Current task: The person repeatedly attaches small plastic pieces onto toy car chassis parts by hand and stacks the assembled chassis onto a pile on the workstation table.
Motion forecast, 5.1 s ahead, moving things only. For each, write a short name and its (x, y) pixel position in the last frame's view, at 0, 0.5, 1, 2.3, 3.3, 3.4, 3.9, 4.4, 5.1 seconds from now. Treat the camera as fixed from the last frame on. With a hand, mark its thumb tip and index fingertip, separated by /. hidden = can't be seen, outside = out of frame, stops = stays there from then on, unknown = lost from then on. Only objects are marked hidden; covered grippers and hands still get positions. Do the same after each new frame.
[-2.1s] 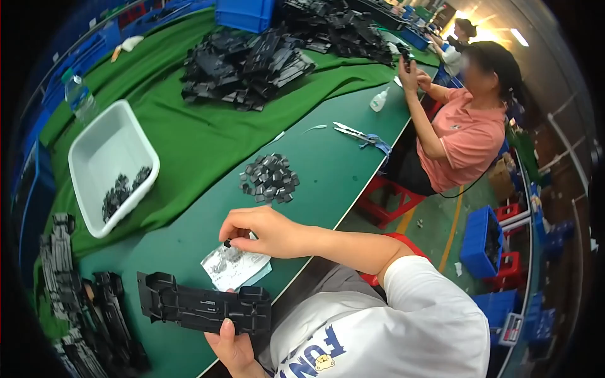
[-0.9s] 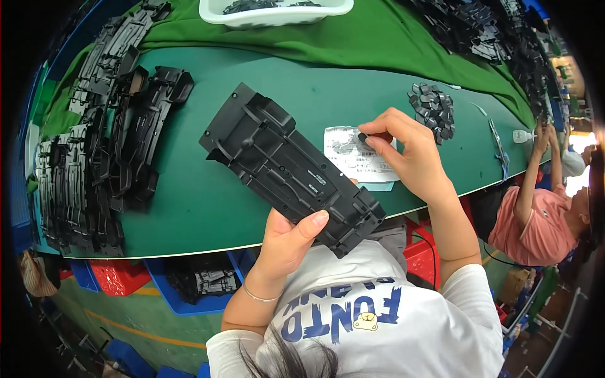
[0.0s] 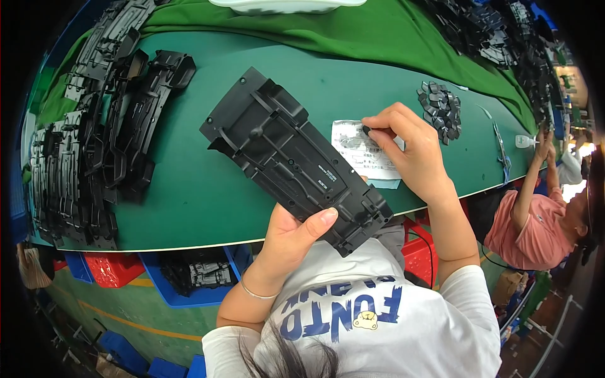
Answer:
black toy car chassis: (296, 163) (294, 160) (296, 159) (292, 160) (285, 162) (284, 165) (283, 169) (282, 175) (282, 177)
small black plastic piece: (366, 129) (367, 127) (415, 126) (363, 135) (375, 186) (372, 186) stops
left hand: (337, 215)/(339, 173) (336, 212)/(337, 173) (336, 212)/(336, 171) (333, 214)/(334, 174) (344, 211)/(349, 191) (344, 213)/(349, 193) (345, 215)/(349, 201) stops
right hand: (377, 137)/(375, 126) (379, 135)/(378, 126) (423, 133)/(426, 123) (376, 139)/(372, 131) (375, 198)/(386, 186) (374, 199)/(385, 189) (371, 201)/(382, 193) stops

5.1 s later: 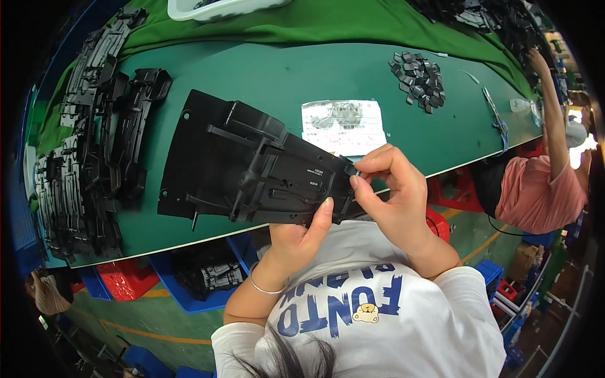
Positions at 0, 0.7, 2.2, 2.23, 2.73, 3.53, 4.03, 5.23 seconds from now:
black toy car chassis: (260, 167) (263, 168) (273, 157) (273, 156) (272, 160) (271, 163) (254, 137) (283, 166)
small black plastic piece: (351, 170) (347, 167) hidden hidden (357, 194) hidden hidden hidden
small black plastic piece: hidden hidden (377, 118) (371, 119) (339, 117) (402, 110) (431, 108) (468, 119)
left hand: (329, 200)/(330, 179) (328, 201)/(327, 184) (311, 197)/(302, 171) (310, 197)/(301, 170) (316, 206)/(313, 180) (290, 196)/(269, 152) (251, 167)/(261, 132) (289, 203)/(280, 149)
right hand: (357, 183)/(362, 169) (350, 180)/(358, 166) (381, 123)/(378, 113) (378, 122)/(373, 112) (351, 120)/(346, 109) (359, 112)/(359, 103) (431, 114)/(435, 109) (466, 127)/(470, 120)

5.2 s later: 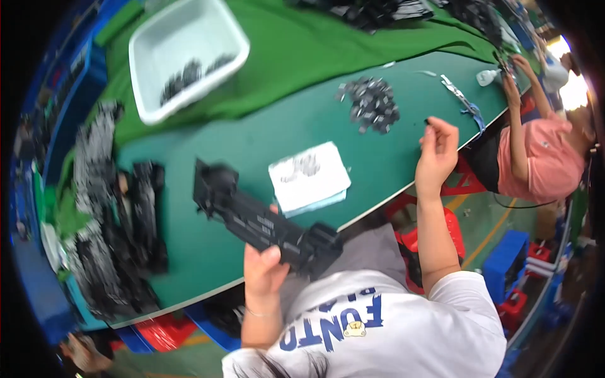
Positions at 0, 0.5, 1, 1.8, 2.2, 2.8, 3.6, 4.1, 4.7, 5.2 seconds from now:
black toy car chassis: (265, 223) (197, 247) (205, 243) (212, 243) (210, 242) (208, 248) (207, 257) (209, 246) (174, 233) (79, 173)
small black plastic piece: hidden hidden (228, 198) (244, 193) (246, 186) (240, 191) (238, 196) hidden hidden hidden
small black plastic piece: (426, 121) (318, 163) (300, 171) (323, 165) (279, 232) (270, 234) (264, 234) hidden hidden hidden
left hand: (274, 252)/(262, 208) (214, 254)/(210, 230) (233, 246)/(215, 227) (246, 254)/(227, 230) (250, 244)/(237, 222) (251, 248)/(232, 227) (258, 252)/(228, 231) (237, 253)/(214, 230) (190, 230)/(193, 217) (77, 157)/(80, 153)
right hand: (427, 130)/(429, 121) (330, 166)/(325, 154) (312, 170)/(301, 164) (329, 173)/(329, 158) (287, 239)/(282, 229) (278, 240)/(272, 231) (276, 238)/(267, 229) (345, 150)/(343, 138) (365, 82)/(367, 80) (370, 88)/(365, 79)

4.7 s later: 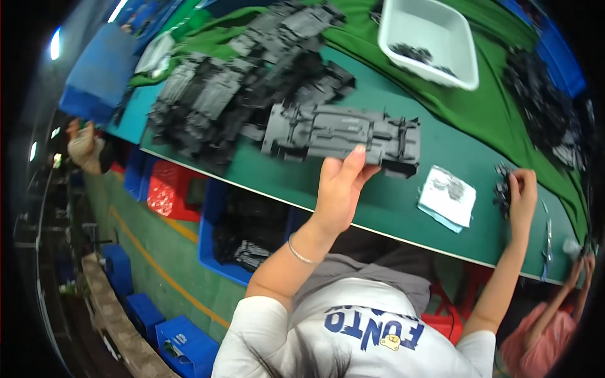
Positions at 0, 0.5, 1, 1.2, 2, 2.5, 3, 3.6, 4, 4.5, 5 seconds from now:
black toy car chassis: (340, 135) (257, 24) hidden hidden hidden hidden hidden hidden hidden hidden hidden
black toy car chassis: hidden hidden hidden hidden (477, 70) (374, 194) (378, 176) (406, 213) (392, 225) (357, 206) (366, 212)
small black plastic piece: hidden hidden hidden hidden hidden (482, 195) (460, 191) (476, 214) (469, 218) (466, 217) (457, 197)
left hand: (358, 146)/(370, 141) (267, 12)/(272, 13) (309, 6)/(325, 7) (508, 103)/(501, 105) (476, 42)/(474, 37) (359, 207)/(377, 185) (384, 193)/(395, 172) (391, 233)/(404, 222) (365, 209)/(401, 205) (342, 206)/(361, 198) (379, 233)/(387, 223)
right hand: (513, 177)/(515, 177) (514, 184)/(515, 175) (518, 184)/(519, 179) (520, 184)/(524, 179) (530, 177)/(532, 173) (486, 199)/(488, 191) (461, 197)/(462, 190) (476, 217)/(475, 210) (473, 222)/(472, 213) (470, 222)/(469, 217) (460, 204)/(463, 194)

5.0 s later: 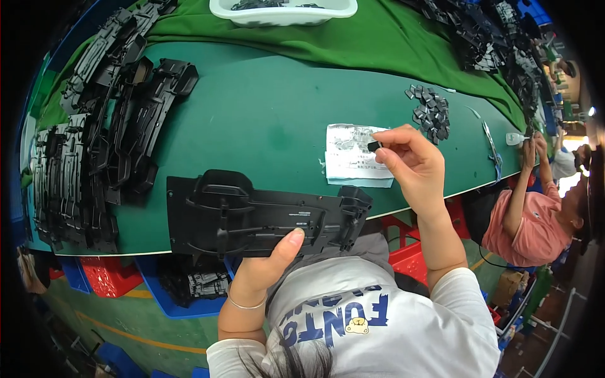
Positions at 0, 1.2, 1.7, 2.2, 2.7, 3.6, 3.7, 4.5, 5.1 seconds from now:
small black plastic piece: (373, 146) (353, 139) (378, 150) (348, 198) (360, 205) (353, 203) (353, 203) (351, 205) (349, 206)
left hand: (297, 233)/(301, 217) (303, 230)/(302, 232) (309, 227)/(310, 228) (319, 229)/(322, 222) (315, 231)/(318, 222) (315, 231)/(316, 223) (315, 231)/(316, 223) (317, 235)/(317, 225) (307, 235)/(309, 220)
right hand: (381, 153)/(380, 139) (364, 145)/(361, 135) (383, 155)/(386, 137) (348, 211)/(360, 198) (363, 216)/(373, 206) (357, 213)/(362, 205) (357, 213)/(362, 205) unknown

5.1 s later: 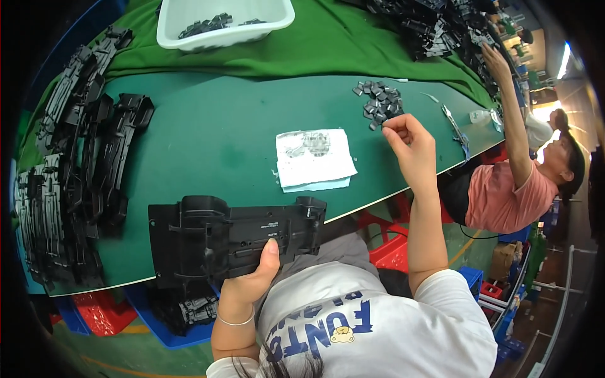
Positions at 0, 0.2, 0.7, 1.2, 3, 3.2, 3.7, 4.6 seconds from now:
black toy car chassis: (239, 238) (237, 236) (238, 234) (240, 232) (234, 223) (235, 222) stops
small black plastic piece: (373, 126) (373, 122) (360, 132) (318, 149) (307, 256) stops
left hand: (273, 245)/(272, 230) (269, 244)/(268, 231) (269, 240)/(270, 232) (279, 241)/(279, 238) (282, 236)/(283, 234) (284, 237)/(283, 232) (289, 238)/(288, 234) (291, 242)/(291, 236)
right hand: (385, 134)/(387, 127) (382, 126)/(384, 118) (367, 132)/(366, 126) (326, 152)/(324, 144) (313, 262)/(315, 254) stops

